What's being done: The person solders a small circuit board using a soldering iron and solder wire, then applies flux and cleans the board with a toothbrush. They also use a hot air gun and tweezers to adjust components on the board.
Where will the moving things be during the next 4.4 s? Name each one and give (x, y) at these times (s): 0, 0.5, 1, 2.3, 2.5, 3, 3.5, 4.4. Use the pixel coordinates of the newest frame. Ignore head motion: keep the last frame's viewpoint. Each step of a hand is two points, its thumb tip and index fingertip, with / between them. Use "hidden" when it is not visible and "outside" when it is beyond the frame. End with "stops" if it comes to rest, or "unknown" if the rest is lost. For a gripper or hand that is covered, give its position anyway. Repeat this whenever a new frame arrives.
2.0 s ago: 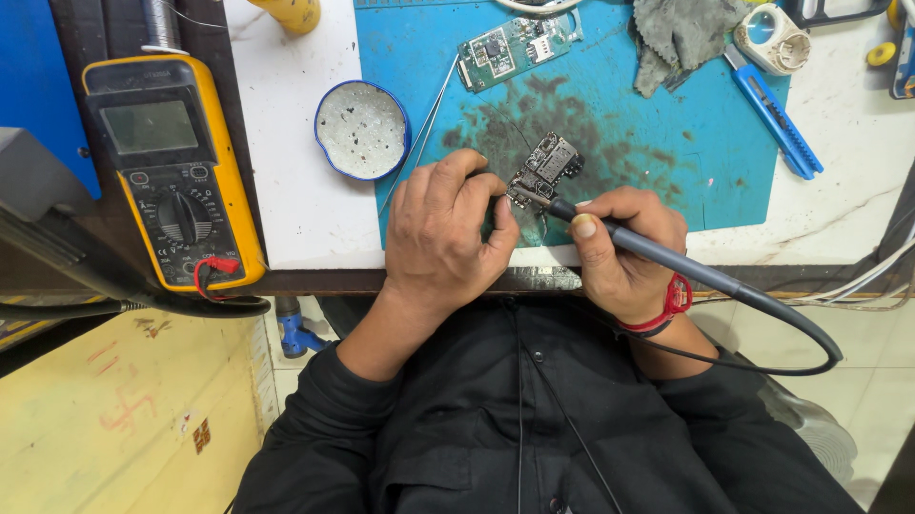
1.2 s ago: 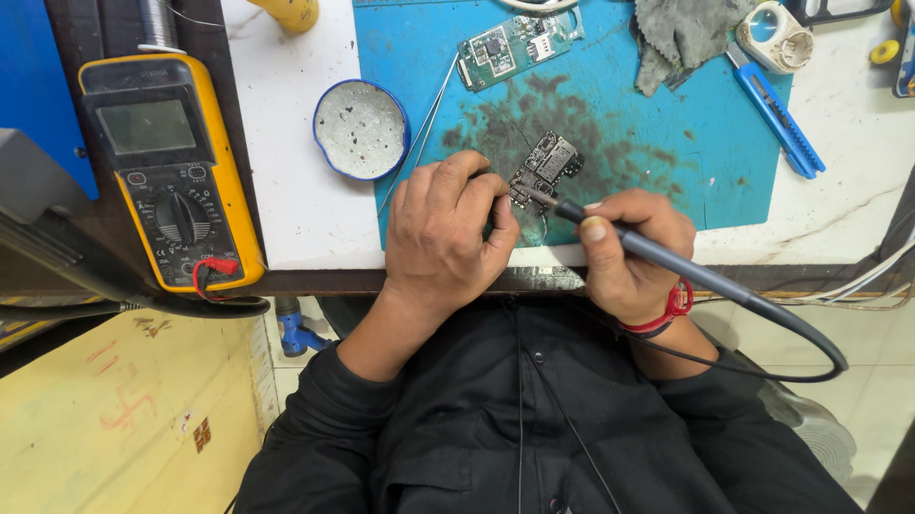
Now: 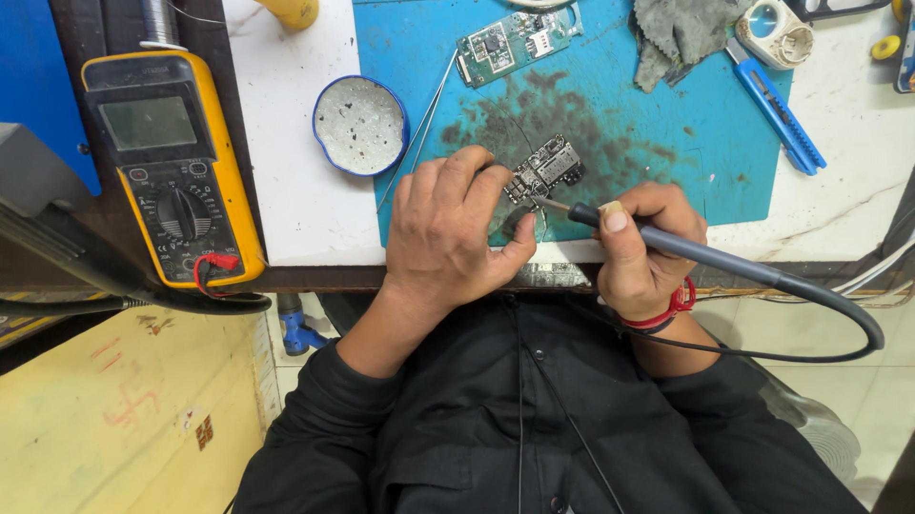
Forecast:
gray soldering iron: (672, 244) (666, 248) (666, 250) (691, 218) (707, 222) (698, 230) (719, 241) (675, 247)
left hand: (525, 216)/(504, 174) (529, 216)/(505, 173) (529, 217)/(505, 174) (512, 216)/(516, 168) (512, 208)/(509, 154) (515, 208)/(505, 162) stops
right hand: (613, 206)/(618, 213) (606, 210)/(611, 219) (605, 209)/(611, 220) (636, 187)/(634, 199) (672, 176)/(669, 175) (640, 180)/(644, 178) (670, 171)/(669, 189) (613, 209)/(637, 191)

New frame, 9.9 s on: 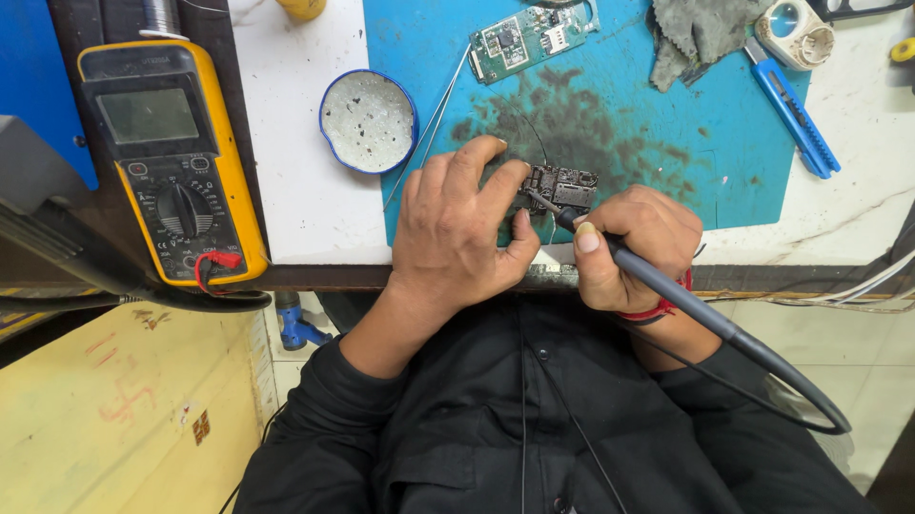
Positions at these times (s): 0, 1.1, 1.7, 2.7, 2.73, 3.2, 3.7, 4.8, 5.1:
gray soldering iron: (649, 276) (643, 274) (638, 278) (630, 282) (630, 283) (642, 275) (641, 274) (646, 284) (630, 286)

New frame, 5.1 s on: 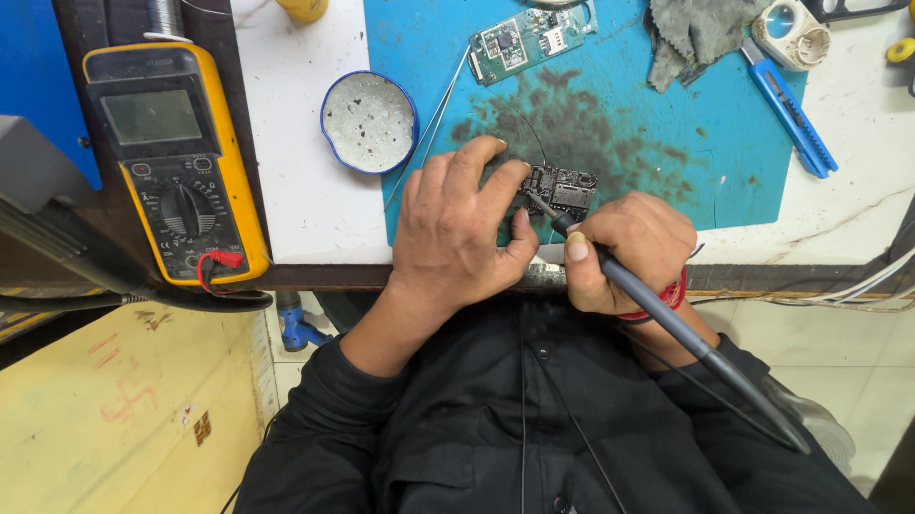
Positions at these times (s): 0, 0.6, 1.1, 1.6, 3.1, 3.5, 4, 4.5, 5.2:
gray soldering iron: (631, 286) (678, 231) (683, 259) (671, 254) (670, 252) (667, 255) (651, 258) (629, 296) (626, 294)
small black circuit board: (558, 191) (554, 175) (539, 165) (544, 164) (547, 165) (547, 166) (544, 164) (539, 163) (536, 164)
left hand: (520, 215)/(521, 167) (524, 213)/(518, 159) (520, 216)/(516, 176) (517, 213)/(524, 179) (519, 208)/(525, 179) (518, 208)/(524, 179) (522, 206)/(523, 178) (531, 206)/(520, 195) (526, 210)/(518, 194)
right hand: (574, 231)/(589, 233) (635, 190)/(665, 160) (624, 210)/(627, 212) (604, 199)/(616, 214) (599, 199)/(611, 211) (600, 203)/(612, 219) (604, 222)/(637, 197) (586, 251)/(599, 247) (581, 244)/(595, 244)

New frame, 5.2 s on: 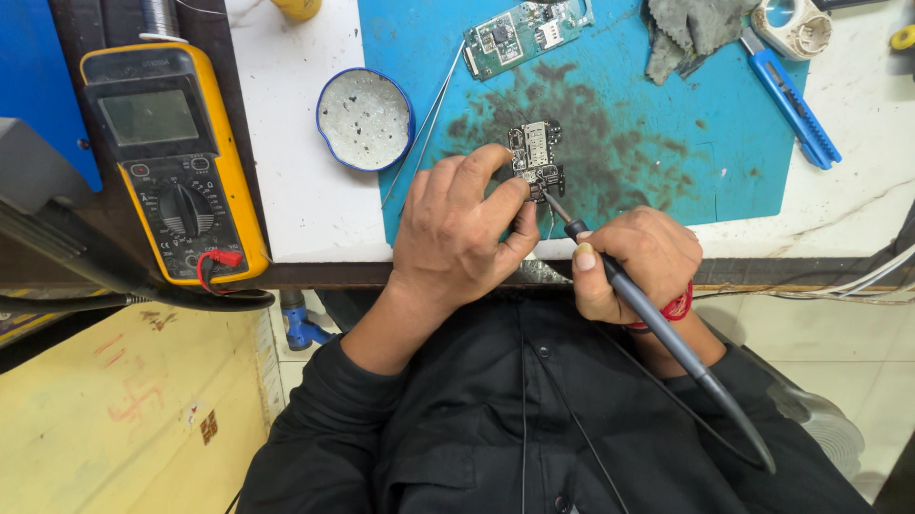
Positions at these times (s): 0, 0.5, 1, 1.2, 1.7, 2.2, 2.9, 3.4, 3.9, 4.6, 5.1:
gray soldering iron: (628, 290) (628, 290) (646, 256) (649, 258) (659, 270) (659, 270) (657, 275) (654, 277) stops
left hand: (527, 206)/(518, 190) (528, 206)/(520, 189) (523, 209)/(524, 142) (522, 210)/(527, 117) (523, 207)/(515, 128) (525, 207)/(516, 129) (526, 207)/(516, 136) stops
right hand: (582, 240)/(597, 240) (584, 241)/(598, 241) (600, 212)/(636, 197) (601, 212)/(631, 196) (603, 215)/(615, 225) stops

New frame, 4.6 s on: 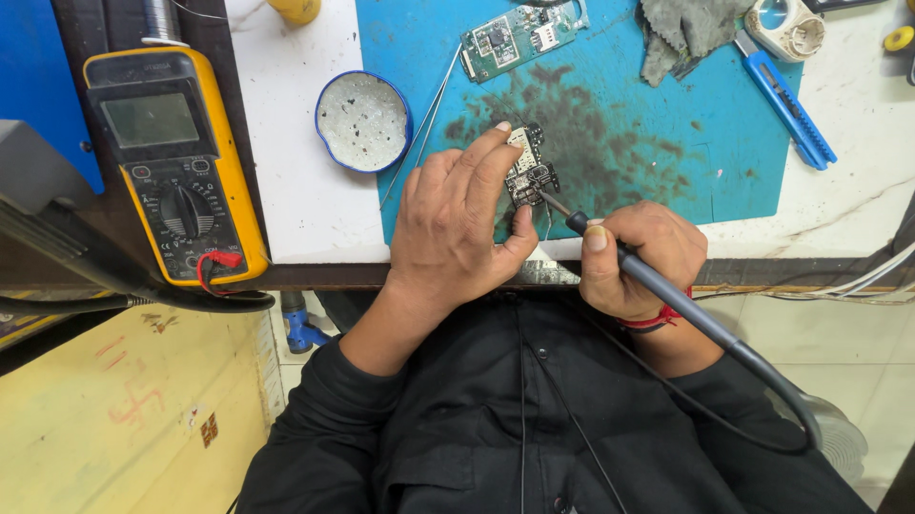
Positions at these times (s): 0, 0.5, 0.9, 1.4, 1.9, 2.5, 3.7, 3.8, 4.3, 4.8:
gray soldering iron: (646, 276) (645, 279) (650, 282) (650, 280) (647, 278) (649, 279) (651, 269) (640, 287) (620, 294) (615, 295)
right hand: (595, 219)/(608, 229) (597, 221)/(609, 229) (597, 226)/(610, 232) (596, 225)/(608, 231) (596, 222)/(608, 229) (596, 224)/(608, 230) (601, 226)/(617, 211) (593, 237)/(608, 224) (575, 257)/(592, 247) (572, 258)/(588, 246)

